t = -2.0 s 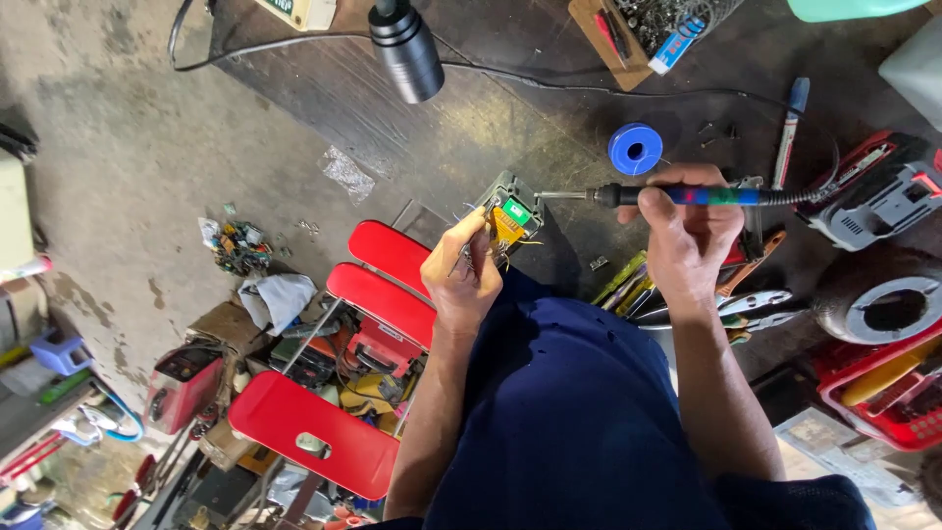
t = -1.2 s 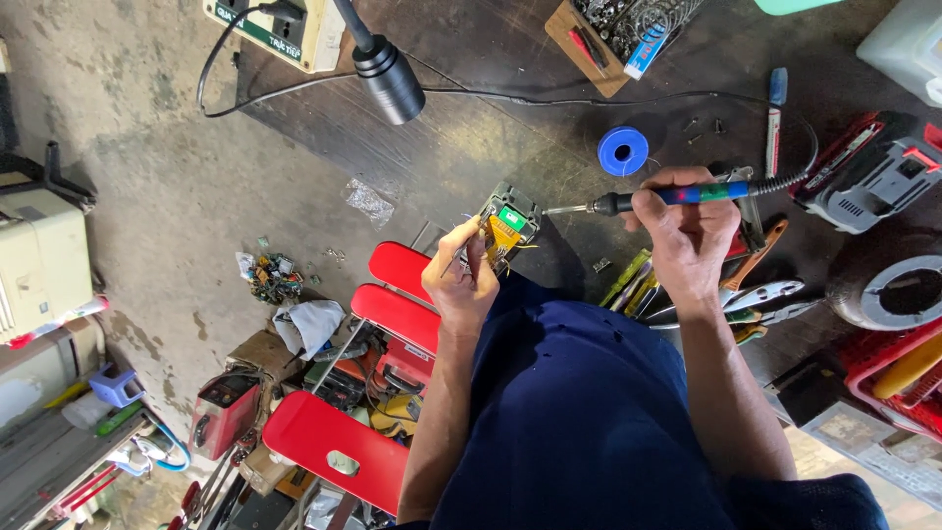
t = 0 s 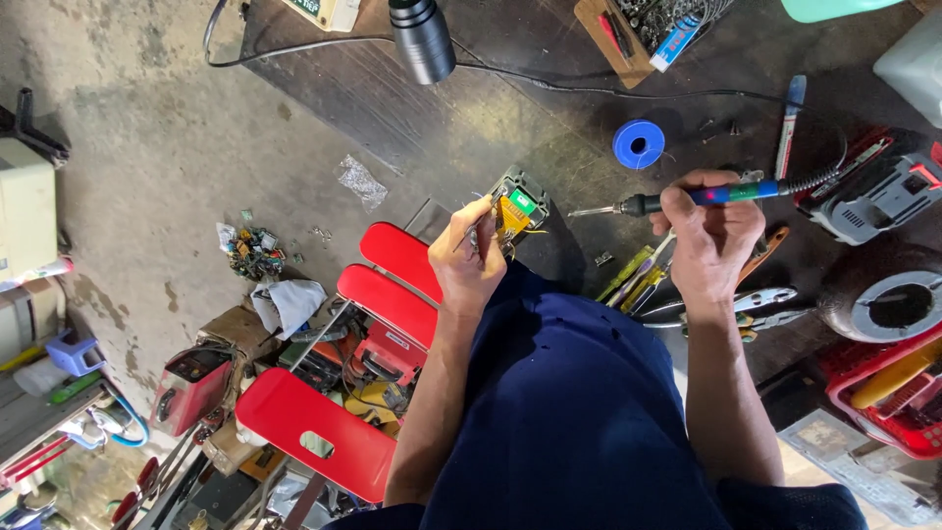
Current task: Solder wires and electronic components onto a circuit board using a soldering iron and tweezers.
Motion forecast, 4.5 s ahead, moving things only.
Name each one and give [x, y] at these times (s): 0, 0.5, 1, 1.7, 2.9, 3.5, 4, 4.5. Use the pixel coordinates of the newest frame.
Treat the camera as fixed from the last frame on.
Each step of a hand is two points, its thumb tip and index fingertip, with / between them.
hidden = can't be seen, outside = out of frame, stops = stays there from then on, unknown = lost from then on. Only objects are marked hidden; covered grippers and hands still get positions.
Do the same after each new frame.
metal tweezers: [475, 236] [475, 236] [476, 234] [477, 234] [463, 228] [498, 276] [500, 271] [492, 271]
left hand: [489, 218]/[493, 209] [489, 216]/[493, 208] [488, 216]/[492, 209] [490, 217]/[492, 208] [477, 224]/[474, 213] [524, 268]/[523, 254] [526, 260]/[526, 248] [519, 253]/[520, 244]

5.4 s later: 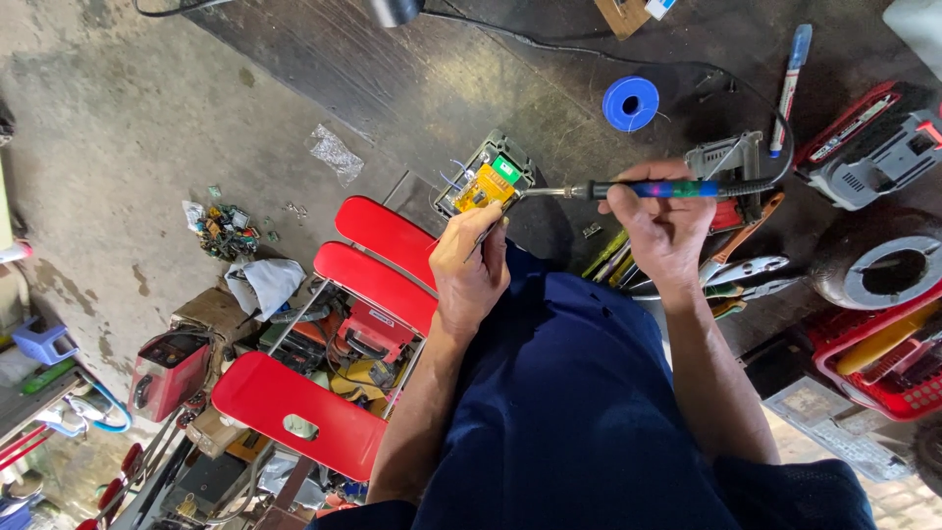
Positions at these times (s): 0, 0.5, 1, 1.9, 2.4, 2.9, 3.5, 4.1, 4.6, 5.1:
blue-handled soldering iron: [636, 190] [625, 192] [620, 191] [618, 195] [664, 185] [722, 166] [722, 205] [690, 208] [706, 215] [701, 220]
right hand: [608, 187]/[622, 177] [593, 187]/[604, 176] [592, 194]/[609, 182] [590, 192]/[604, 176] [645, 185]/[655, 177] [694, 159]/[705, 160] [694, 198]/[711, 197] [668, 199]/[680, 201] [677, 203]/[692, 204] [673, 208]/[690, 210]

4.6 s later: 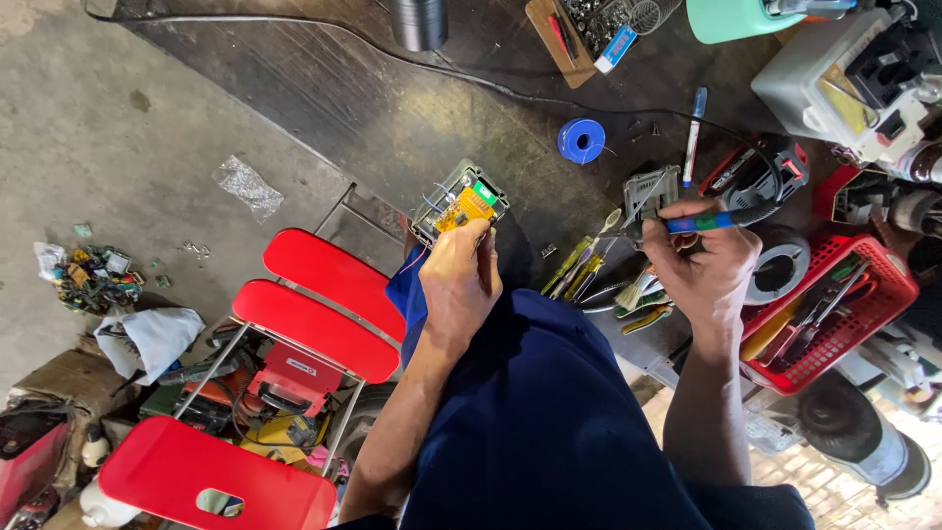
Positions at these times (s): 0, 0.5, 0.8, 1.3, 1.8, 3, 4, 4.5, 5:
blue-handled soldering iron: [674, 225] [671, 229] [672, 231] [671, 232] [671, 234] [707, 64] [615, 5] stops
metal tweezers: [481, 241] [491, 240] [495, 241] [497, 240] [498, 241] [355, 237] [357, 155] [471, 120] [551, 156]
left hand: [486, 235]/[490, 229] [489, 234]/[492, 227] [489, 233]/[492, 226] [491, 233]/[493, 227] [492, 232]/[494, 226] [346, 235]/[356, 226] [369, 194]/[364, 189] [450, 174]/[447, 157] [388, 257]/[374, 226]
right hand: [649, 216]/[662, 217] [647, 220]/[662, 222] [647, 221]/[662, 220] [647, 223]/[660, 222] [647, 223]/[661, 224] [669, 54]/[691, 44] [608, 188]/[639, 183] unknown

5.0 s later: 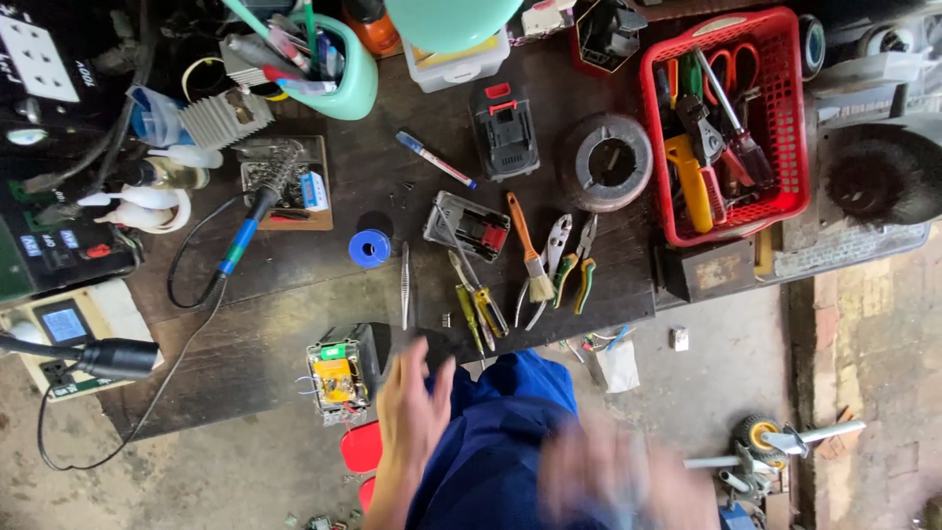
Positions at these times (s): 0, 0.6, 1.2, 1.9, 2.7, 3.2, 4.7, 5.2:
blue-handled soldering iron: [253, 218] [253, 218] [253, 218] [253, 218] [253, 218] [253, 218] [253, 218] [515, 199]
open battery pack with yellow circuit board: [340, 377] [387, 290] [407, 285] [420, 288] [427, 275] stops
left hand: [450, 364]/[427, 344] [417, 309]/[354, 295] [430, 331]/[389, 295] [429, 342]/[402, 293] [390, 287]/[414, 221] [338, 303]/[340, 279] [378, 235]/[379, 229] [325, 221]/[324, 212]
right hand: [629, 460]/[599, 487] [687, 233]/[703, 221] [440, 298]/[445, 254] [447, 309]/[459, 274] [463, 314]/[467, 297] [457, 251]/[442, 228] [535, 197]/[563, 166] [514, 216]/[534, 197]

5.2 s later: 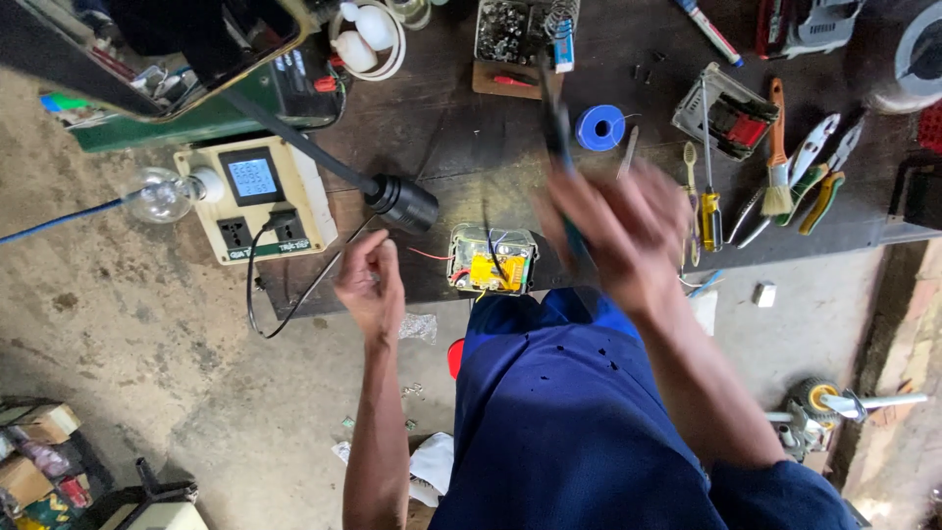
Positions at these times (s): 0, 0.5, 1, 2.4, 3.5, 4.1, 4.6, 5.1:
blue-handled soldering iron: [562, 169] [659, 330] [771, 337] [679, 280] [553, 230] [555, 234] [591, 257] [562, 237]
metal tweezers: [630, 150] [630, 150] [630, 150] [413, 288] [448, 250] [450, 258] [469, 283] [454, 271]
left hand: [387, 243]/[383, 234] [393, 264]/[386, 250] [364, 377]/[366, 360] [428, 293]/[403, 262] [462, 256]/[459, 242] [462, 260]/[462, 247] [485, 278]/[493, 274] [466, 273]/[469, 267]
right hand: [541, 198]/[552, 176] [694, 368]/[645, 339] [884, 447]/[826, 383] [690, 319]/[694, 299] [523, 245]/[530, 240] [520, 245]/[531, 240] [541, 266]/[567, 251] [510, 245]/[542, 234]

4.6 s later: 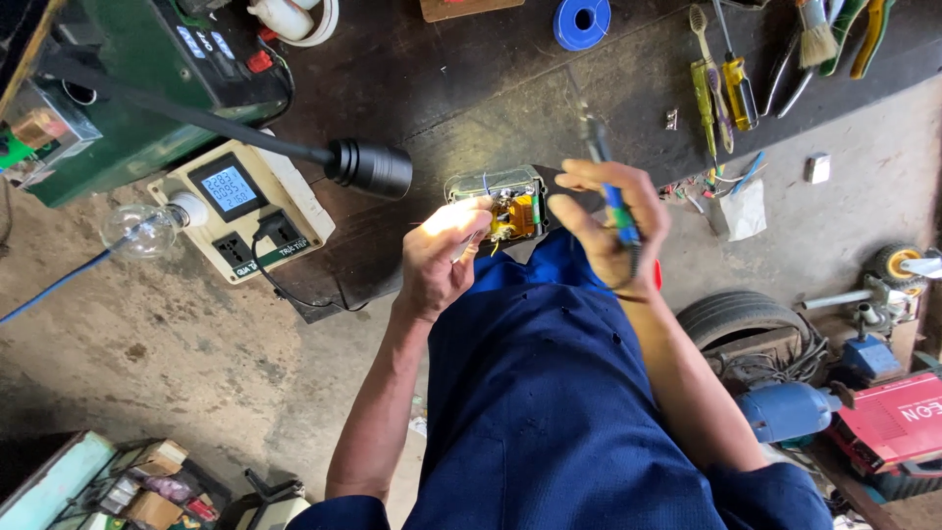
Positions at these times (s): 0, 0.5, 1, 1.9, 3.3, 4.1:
blue-handled soldering iron: [605, 169] [566, 156] [643, 176] [610, 182] [594, 185] [594, 188]
metal tweezers: [474, 236] [454, 226] [439, 203] [449, 206] stops
left hand: [489, 225]/[497, 219] [468, 226]/[470, 218] [455, 205]/[456, 193] [462, 212]/[464, 202] [463, 210]/[466, 203] [467, 205]/[470, 197]
right hand: [548, 195]/[573, 169] [509, 182]/[541, 159] [648, 177]/[629, 170] [607, 174]/[608, 173] [596, 166]/[602, 182] [592, 171]/[599, 183]

